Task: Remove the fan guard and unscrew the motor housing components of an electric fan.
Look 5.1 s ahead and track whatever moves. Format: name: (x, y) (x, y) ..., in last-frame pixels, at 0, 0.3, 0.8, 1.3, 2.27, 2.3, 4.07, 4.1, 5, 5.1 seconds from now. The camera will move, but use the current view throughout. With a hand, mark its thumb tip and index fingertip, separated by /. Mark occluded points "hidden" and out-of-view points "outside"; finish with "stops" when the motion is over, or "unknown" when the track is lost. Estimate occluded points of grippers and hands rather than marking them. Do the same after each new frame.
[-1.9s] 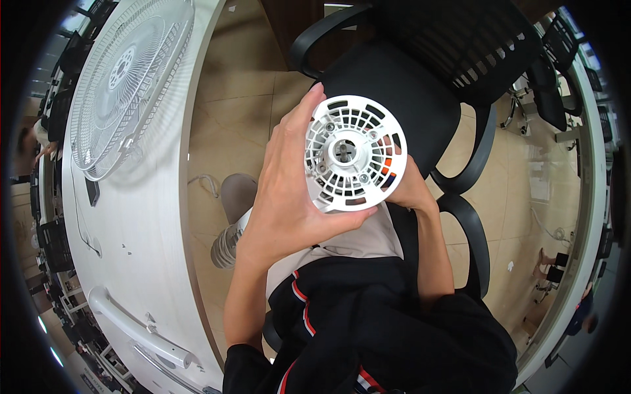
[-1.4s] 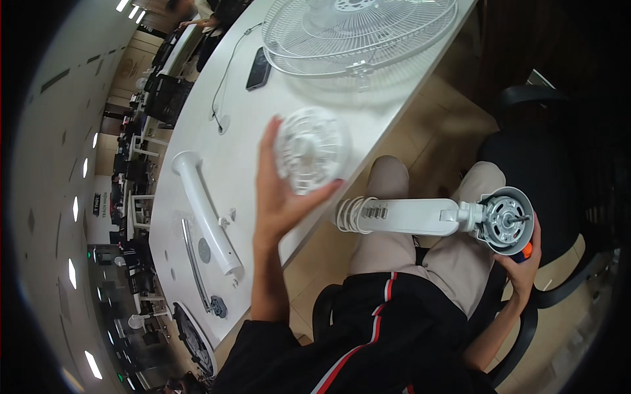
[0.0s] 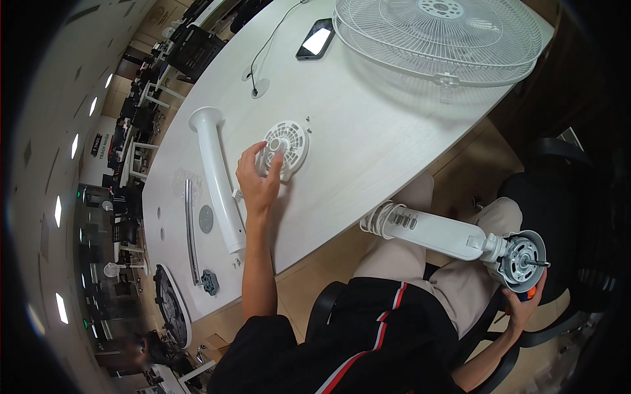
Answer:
white fan motor and neck assembly: (465, 241) (465, 239) (463, 238) (463, 238) (455, 237) (458, 236) (364, 316) (345, 320) (178, 322) (179, 321)
orange and blue screwdriver: (527, 294) (528, 293) (526, 292) (526, 293) (517, 282) (518, 285) (570, 307) (567, 315) (441, 248) (430, 242)
left hand: (280, 154)/(262, 143) (266, 144)/(261, 140) (265, 145)/(260, 143) (265, 146)/(260, 144) (292, 169)/(292, 166) (315, 182)/(315, 179) (342, 364)/(317, 323) (330, 367)/(302, 327) (184, 320)/(183, 319) (186, 320)/(186, 319)
right hand: (505, 291)/(541, 263) (505, 290)/(541, 260) (503, 290)/(539, 258) (503, 289)/(539, 258) (494, 285)/(534, 248) (494, 286)/(533, 248) (531, 329)/(582, 225) (528, 342)/(577, 232) (371, 214)/(371, 185) (370, 211)/(370, 184)

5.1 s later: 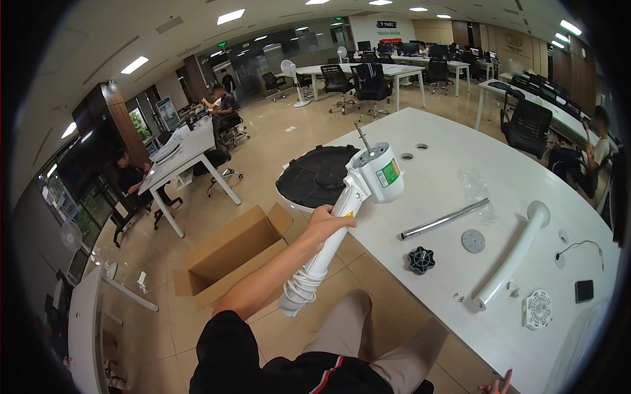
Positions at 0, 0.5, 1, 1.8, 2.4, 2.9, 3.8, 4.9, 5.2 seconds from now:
white fan motor and neck assembly: (344, 209) (354, 208) (362, 204) (385, 188) (394, 181) (405, 174) (412, 175) (403, 174) (401, 175)
left hand: (356, 223)/(345, 214) (367, 217)/(357, 215) (371, 211)/(360, 208) (396, 192)/(384, 190) (402, 185)/(389, 183) (411, 178)/(397, 175) (421, 176)/(409, 175) (410, 180)/(398, 168) (408, 180)/(395, 169)

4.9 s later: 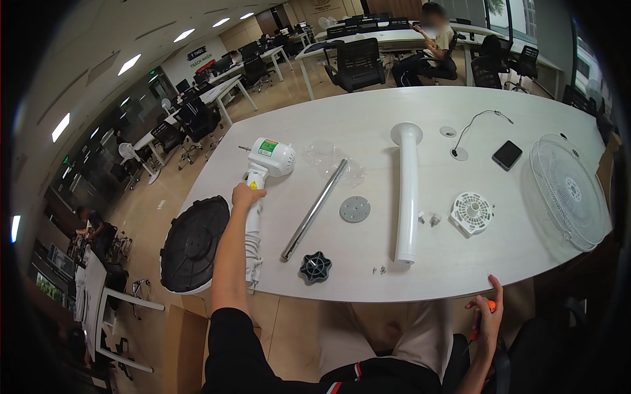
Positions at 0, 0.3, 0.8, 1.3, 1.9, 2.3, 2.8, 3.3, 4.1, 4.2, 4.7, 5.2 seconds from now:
orange and blue screwdriver: (476, 329) (476, 329) (476, 329) (475, 329) (476, 329) (473, 328) (434, 293) (362, 224) (373, 227) (377, 227) stops
left hand: (264, 194)/(248, 191) (262, 195)/(246, 194) (259, 196)/(245, 197) (259, 196)/(246, 196) (327, 208)/(325, 192) (407, 309)/(408, 293) (405, 311)/(405, 324) (356, 240)/(352, 243) (357, 241)/(349, 242) (358, 240)/(350, 240) (347, 251)/(333, 239) (305, 384)/(297, 382)
right hand: (478, 299)/(491, 277) (478, 299)/(493, 278) (478, 299)/(492, 278) (478, 298)/(492, 277) (476, 299)/(491, 276) (482, 299)/(483, 276) (471, 284)/(462, 265) (464, 279)/(470, 265) (455, 301)/(466, 275) (456, 314)/(467, 287) (480, 376)/(496, 349) (484, 382)/(497, 354)

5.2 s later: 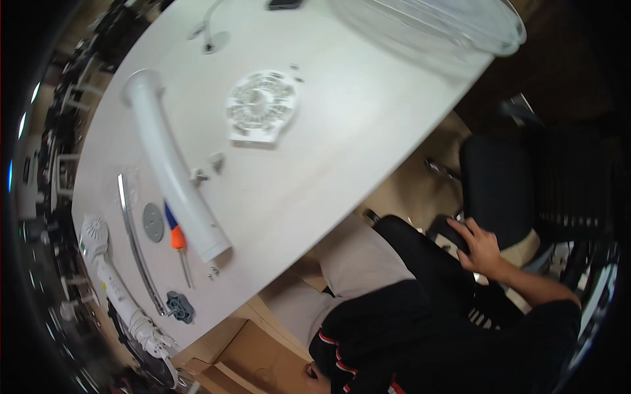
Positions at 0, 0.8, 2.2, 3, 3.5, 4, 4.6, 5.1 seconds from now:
left hand: (301, 367)/(296, 367) (317, 370)/(326, 370) (343, 377)/(349, 370) unknown
right hand: (461, 253)/(451, 220) (440, 227)/(422, 195) (404, 209)/(393, 174) (404, 224)/(387, 199) (453, 219)/(450, 194) (392, 152)/(374, 150) (393, 144)/(381, 149) (388, 135)/(377, 139)

